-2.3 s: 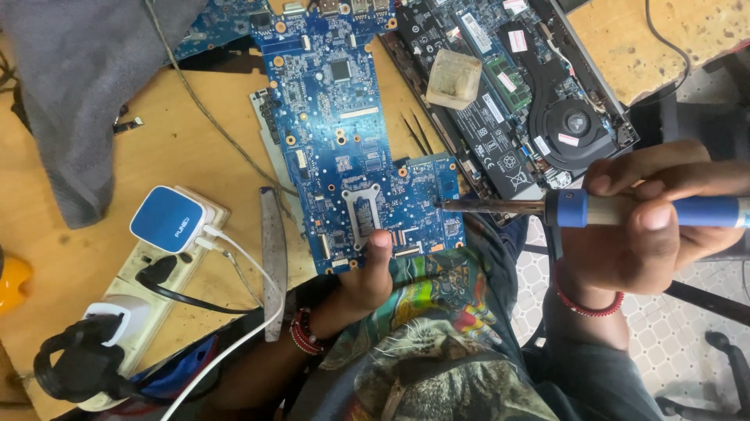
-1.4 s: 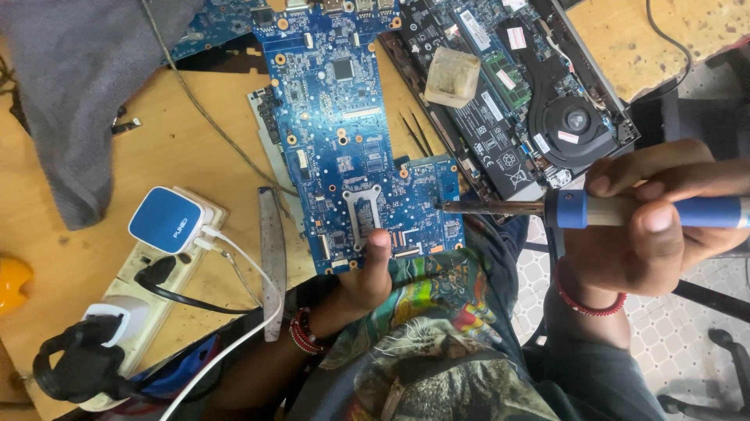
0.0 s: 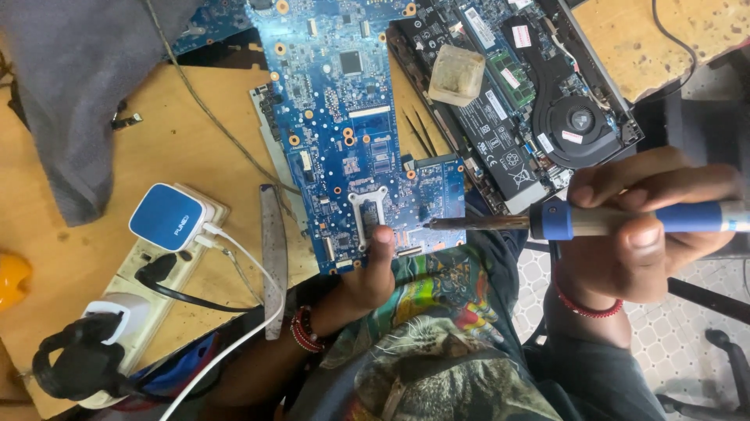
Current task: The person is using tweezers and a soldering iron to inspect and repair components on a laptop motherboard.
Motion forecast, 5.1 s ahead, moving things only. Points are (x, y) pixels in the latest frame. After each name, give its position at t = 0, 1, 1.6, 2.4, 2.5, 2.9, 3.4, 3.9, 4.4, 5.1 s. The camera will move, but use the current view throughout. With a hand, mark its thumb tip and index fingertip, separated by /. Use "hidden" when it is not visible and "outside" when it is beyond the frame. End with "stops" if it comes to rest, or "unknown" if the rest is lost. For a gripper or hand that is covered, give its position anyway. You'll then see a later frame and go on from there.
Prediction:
blue laptop motherboard: (354, 140) (361, 139) (366, 138) (360, 139) (361, 139) (326, 139) (326, 140) (331, 139) (326, 134) (320, 131)
blue-handled soldering iron: (586, 220) (574, 236) (562, 237) (578, 228) (596, 227) (593, 225) (569, 210) (569, 209) (563, 231) (548, 231)
left hand: (388, 239)/(329, 207) (387, 237)/(334, 201) (384, 227)/(349, 201) (381, 231)/(349, 212) (381, 231)/(343, 209) (378, 231)/(338, 201) (384, 231)/(336, 201) (381, 229)/(341, 197) (379, 223)/(351, 187) (390, 226)/(369, 218)
right hand: (637, 216)/(647, 205) (608, 238)/(631, 229) (592, 251)/(612, 234) (626, 232)/(646, 221) (644, 235)/(659, 224) (633, 211)/(644, 211) (610, 194)/(617, 190) (604, 197)/(620, 191) (587, 232)/(617, 222) (573, 225)/(595, 225)

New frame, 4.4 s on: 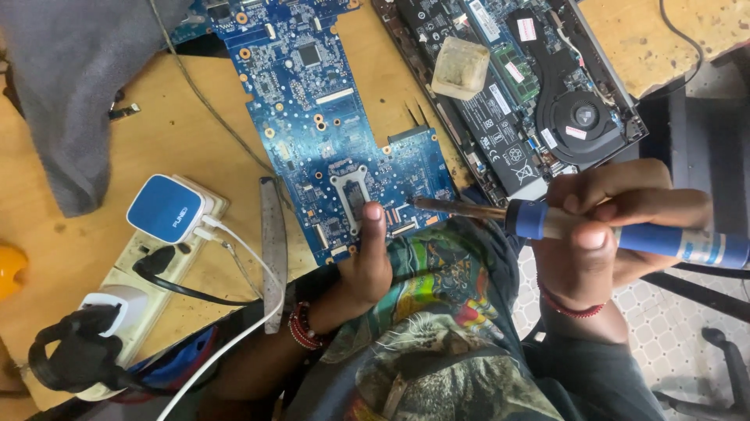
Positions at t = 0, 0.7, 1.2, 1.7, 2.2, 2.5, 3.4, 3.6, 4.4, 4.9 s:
blue-handled soldering iron: (565, 225) (550, 224) (559, 217) (569, 225) (562, 230) (556, 234) (560, 228) (559, 239) (561, 242) (547, 251)
left hand: (379, 216)/(351, 180) (389, 220)/(369, 212) (381, 223)/(379, 223) (380, 215)/(344, 177) (377, 212)/(346, 174) (379, 215)/(351, 181) (379, 213)/(363, 182) (380, 216)/(376, 205) (379, 212)/(343, 175) (389, 216)/(370, 201)
right hand: (589, 226)/(620, 216) (575, 218)/(597, 219) (594, 207)/(610, 200) (609, 220)/(625, 213) (600, 231)/(615, 222) (583, 228)/(617, 229) (593, 225)/(619, 223) (595, 225)/(621, 238) (603, 240)/(623, 244) (577, 265)/(601, 256)

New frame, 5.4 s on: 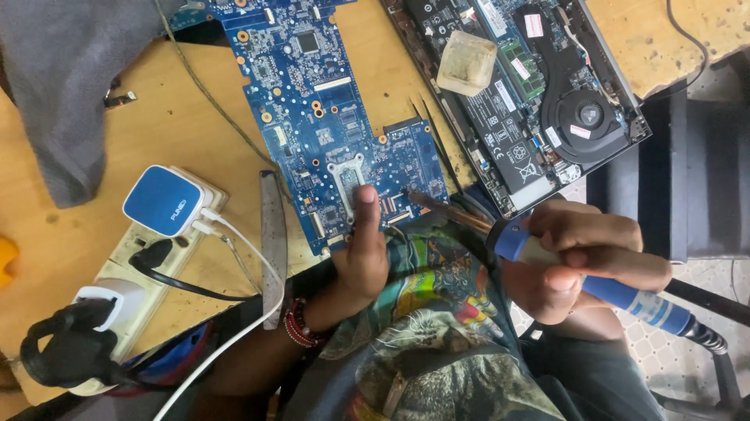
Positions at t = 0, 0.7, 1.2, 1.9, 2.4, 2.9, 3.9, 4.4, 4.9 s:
blue laptop motherboard: (323, 115) (317, 118) (327, 121) (361, 115) (406, 135) (416, 143) (406, 152) (408, 160) (421, 173)
blue-handled soldering iron: (541, 255) (540, 257) (554, 244) (626, 209) (582, 226) (567, 249) (707, 240) (645, 274) (620, 268)
left hand: (371, 218)/(369, 204) (375, 222)/(364, 206) (385, 228)/(373, 212) (398, 226)/(390, 209) (413, 242)/(409, 225) (411, 242)/(408, 230) (416, 236)/(374, 161) (414, 235)/(375, 164) (422, 244)/(393, 173)
right hand: (566, 274)/(593, 268) (576, 278)/(600, 272) (597, 270)/(609, 254) (692, 269)/(698, 231) (610, 256)/(611, 224) (569, 261)/(616, 253) (705, 281)/outside (633, 308)/(697, 299) (625, 300)/(667, 283)

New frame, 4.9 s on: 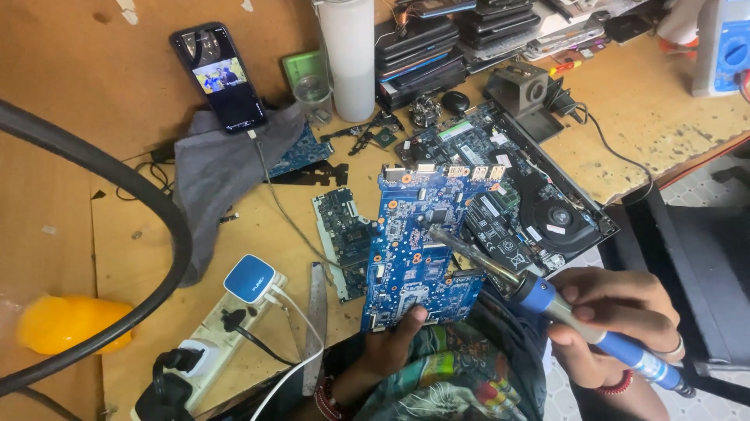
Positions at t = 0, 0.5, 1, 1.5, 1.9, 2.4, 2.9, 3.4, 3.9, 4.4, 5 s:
blue-handled soldering iron: (553, 306) (553, 292) (551, 284) (548, 279) (549, 275) (550, 275) (552, 268) (547, 266) (537, 283) (538, 285) (541, 273)
left hand: (424, 311)/(402, 262) (423, 312)/(403, 263) (422, 311)/(403, 263) (423, 311)/(406, 266) (423, 312)/(408, 268) (425, 312)/(409, 269) (424, 314)/(412, 270) (423, 312)/(415, 273) (421, 313)/(404, 268) stops
right hand: (560, 330)/(589, 316) (557, 311)/(588, 302) (557, 304)/(587, 296) (552, 296)/(583, 288) (553, 292)/(583, 282) (561, 287)/(583, 281) (565, 279)/(585, 272) (553, 284)/(577, 275) (539, 306)/(570, 296) (543, 307)/(573, 296) (550, 290)/(576, 280)

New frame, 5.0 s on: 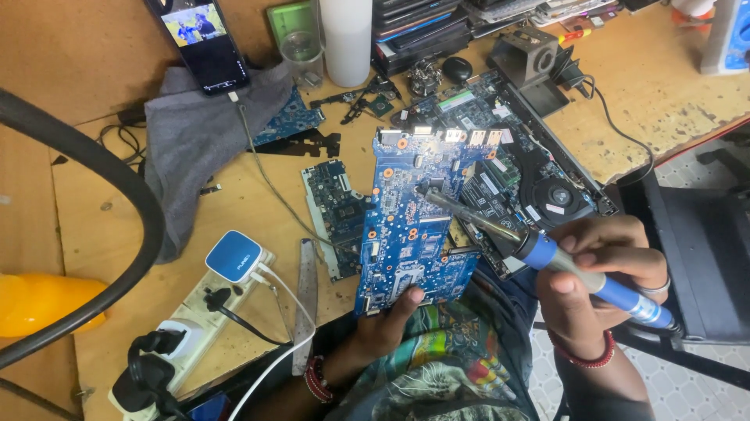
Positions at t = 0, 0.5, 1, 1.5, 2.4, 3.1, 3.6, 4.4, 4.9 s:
blue-handled soldering iron: (552, 258) (529, 270) (523, 272) (524, 277) (521, 276) (523, 277) (525, 277) (523, 278) (572, 290)
right hand: (563, 277)/(588, 266) (528, 297)/(562, 285) (521, 299)/(555, 290) (524, 303)/(557, 295) (525, 304)/(557, 295) (526, 305)/(558, 295) (526, 304)/(560, 295) (528, 306)/(560, 298) (592, 302)/(629, 311)

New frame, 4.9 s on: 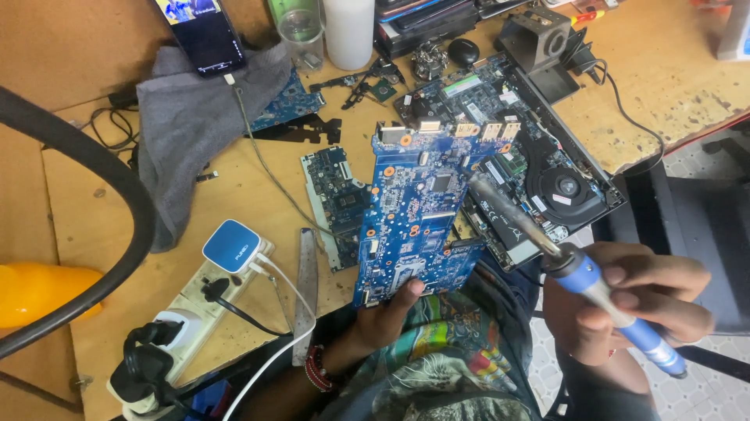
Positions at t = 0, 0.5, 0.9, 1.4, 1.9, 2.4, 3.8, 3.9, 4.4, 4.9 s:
blue laptop motherboard: (418, 230) (416, 224) (458, 244) (505, 305) (495, 280) (489, 252) (535, 226) (535, 225) (507, 275) (445, 234)
blue-handled soldering iron: (585, 283) (668, 262) (679, 205) (646, 193) (630, 191) (616, 190) (691, 160) (694, 159) (601, 171) (672, 166)
left hand: (419, 286)/(399, 231) (420, 288)/(400, 234) (423, 296)/(438, 268) (437, 293)/(423, 272) (435, 278)/(431, 277) (428, 271)/(429, 272) (430, 288)/(419, 239) (434, 287)/(415, 238) (463, 341)/(480, 299) (425, 295)/(413, 253)
right hand: (605, 296)/(644, 306) (694, 317)/(715, 279) (692, 230)/(702, 235) (648, 226)/(663, 222) (659, 303)/(640, 243) (608, 246)/(635, 247) (681, 185)/(715, 210) (679, 187)/(718, 214) (577, 192)/(616, 218) (668, 204)/(673, 194)

